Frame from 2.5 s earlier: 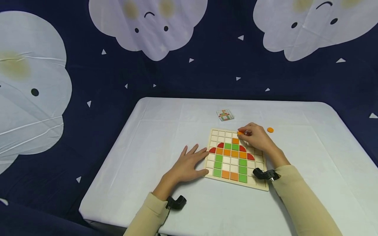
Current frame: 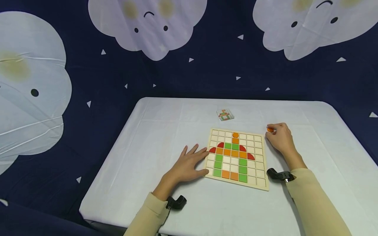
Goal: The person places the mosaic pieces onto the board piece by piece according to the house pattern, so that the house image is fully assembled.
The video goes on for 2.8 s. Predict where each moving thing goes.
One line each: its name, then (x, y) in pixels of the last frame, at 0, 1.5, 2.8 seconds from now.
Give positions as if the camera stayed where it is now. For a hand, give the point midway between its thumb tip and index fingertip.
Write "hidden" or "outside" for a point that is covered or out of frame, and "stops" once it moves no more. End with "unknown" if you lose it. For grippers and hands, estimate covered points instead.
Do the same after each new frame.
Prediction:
round orange mosaic piece: (270, 130) (258, 130) hidden
right hand: (270, 130) (258, 129) unknown

